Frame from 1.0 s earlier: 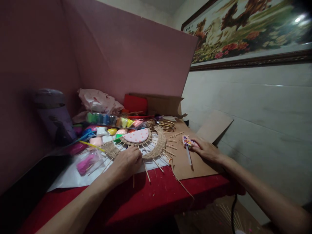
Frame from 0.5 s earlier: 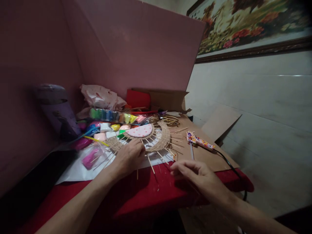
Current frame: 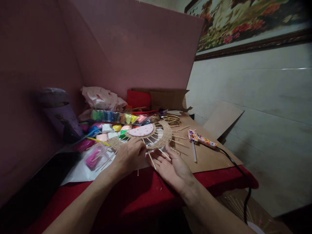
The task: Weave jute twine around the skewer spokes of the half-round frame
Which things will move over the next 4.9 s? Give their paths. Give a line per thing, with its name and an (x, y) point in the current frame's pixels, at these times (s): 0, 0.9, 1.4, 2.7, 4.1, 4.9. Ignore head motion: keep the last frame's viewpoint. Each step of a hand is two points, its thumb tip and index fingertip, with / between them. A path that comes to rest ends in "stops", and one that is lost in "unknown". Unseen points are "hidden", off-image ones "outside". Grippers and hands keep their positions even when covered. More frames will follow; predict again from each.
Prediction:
left hand: (143, 148)/(143, 152) (149, 157)/(150, 158) (149, 157)/(152, 156) (150, 155)/(153, 156) (141, 149)/(141, 151) (140, 151)/(143, 155)

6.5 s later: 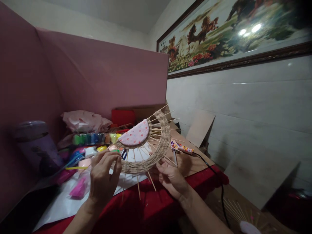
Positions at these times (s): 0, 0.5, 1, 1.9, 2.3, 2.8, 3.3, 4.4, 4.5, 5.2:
half-round woven skewer frame with pink dotted center: (139, 146) (146, 152) (129, 174) (120, 170) (121, 173) (122, 170) (119, 167) (115, 163) (113, 164) (112, 149)
jute twine strand: (175, 177) (186, 189) (163, 153) (165, 151) (167, 150) (156, 162) (159, 153) (152, 163) (150, 163) (141, 146)
left hand: (119, 159)/(122, 161) (108, 153)/(109, 152) (122, 165)/(125, 163) (111, 160)/(112, 157) (112, 163)/(115, 158) (114, 160)/(115, 157) (113, 158)/(113, 155) (107, 156)/(106, 153) (105, 156)/(104, 153) (104, 144)/(105, 139)
right hand: (155, 164)/(154, 154) (171, 163)/(166, 152) (156, 165)/(147, 163) (169, 157)/(166, 163) (181, 155)/(178, 158) (163, 168)/(161, 175) (165, 155)/(163, 159) (157, 171)/(150, 170) (157, 170)/(149, 167) (146, 149)/(142, 150)

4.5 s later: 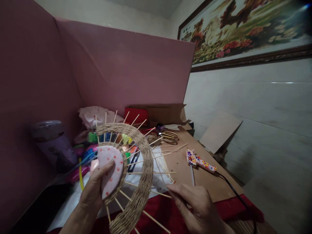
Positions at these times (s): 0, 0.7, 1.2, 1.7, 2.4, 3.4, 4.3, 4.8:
half-round woven skewer frame with pink dotted center: (123, 174) (123, 156) (122, 154) (123, 154) hidden (121, 149) (127, 150) (128, 150)
jute twine strand: (163, 180) (155, 155) (147, 154) (148, 155) (146, 154) (149, 168) (155, 175) (155, 179)
left hand: (115, 164)/(115, 159) (115, 150)/(116, 144) (113, 148)/(115, 142) (116, 152)/(117, 147) unknown
right hand: (173, 197)/(164, 191) (161, 165)/(156, 164) (146, 157)/(143, 156) (149, 158)/(146, 157) (148, 161)/(145, 160) (156, 181)/(149, 181) (158, 178)/(155, 183) (160, 181)/(158, 186)

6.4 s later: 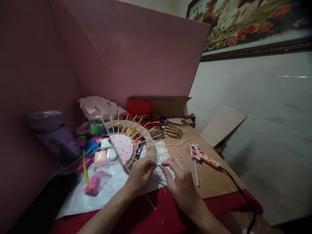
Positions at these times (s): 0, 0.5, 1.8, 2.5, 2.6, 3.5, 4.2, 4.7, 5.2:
jute twine strand: (159, 166) (156, 165) (168, 181) (176, 175) (179, 175) (174, 171) (164, 166) (167, 169) (166, 159)
left hand: (154, 166)/(156, 168) (155, 166)/(156, 168) (153, 162)/(154, 166) (150, 161)/(152, 164) (149, 159)/(151, 162) (144, 155)/(146, 158) (136, 148)/(137, 148) (151, 161)/(154, 162) (138, 149)/(139, 147)
right hand: (163, 167)/(161, 167) (160, 167)/(155, 169) (165, 226)/(157, 229) (195, 185)/(196, 196) (202, 187)/(203, 197) (196, 182)/(198, 194) (183, 177)/(183, 188) (178, 177)/(178, 187) (183, 177)/(183, 186)

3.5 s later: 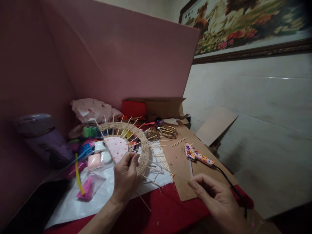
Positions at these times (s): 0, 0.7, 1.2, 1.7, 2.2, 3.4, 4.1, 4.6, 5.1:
jute twine strand: (169, 172) (159, 167) (161, 170) (160, 160) (165, 172) (155, 167) (155, 201) (151, 203) (154, 201)
left hand: (138, 157)/(140, 160) (130, 150)/(132, 150) (146, 163)/(149, 164) (132, 151)/(133, 149) (155, 172)/(160, 166) (135, 155)/(137, 147) (148, 166)/(151, 160) (137, 153)/(137, 159) (161, 175)/(164, 172)
right hand: (190, 181)/(192, 193) (177, 177)/(177, 188) (172, 177)/(173, 187) (177, 177)/(177, 186) (172, 178)/(172, 184) (170, 177)/(170, 186) (169, 177)/(168, 186) (171, 176)/(170, 184) (169, 178)/(168, 183)

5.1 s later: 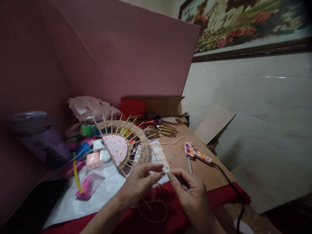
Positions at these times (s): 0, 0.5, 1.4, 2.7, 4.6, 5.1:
jute twine strand: (154, 199) (153, 200) (153, 200) (153, 201) (162, 199) (163, 203)
left hand: (161, 173)/(164, 170) (159, 169)/(158, 174) (160, 170)/(158, 175) (162, 177)/(164, 180) (141, 156)/(140, 153) (122, 152)/(118, 150)
right hand: (169, 176)/(168, 181) (173, 172)/(171, 178) (167, 177)/(163, 175) (166, 173)/(163, 177) (204, 184)/(207, 190) (191, 175)/(190, 171)

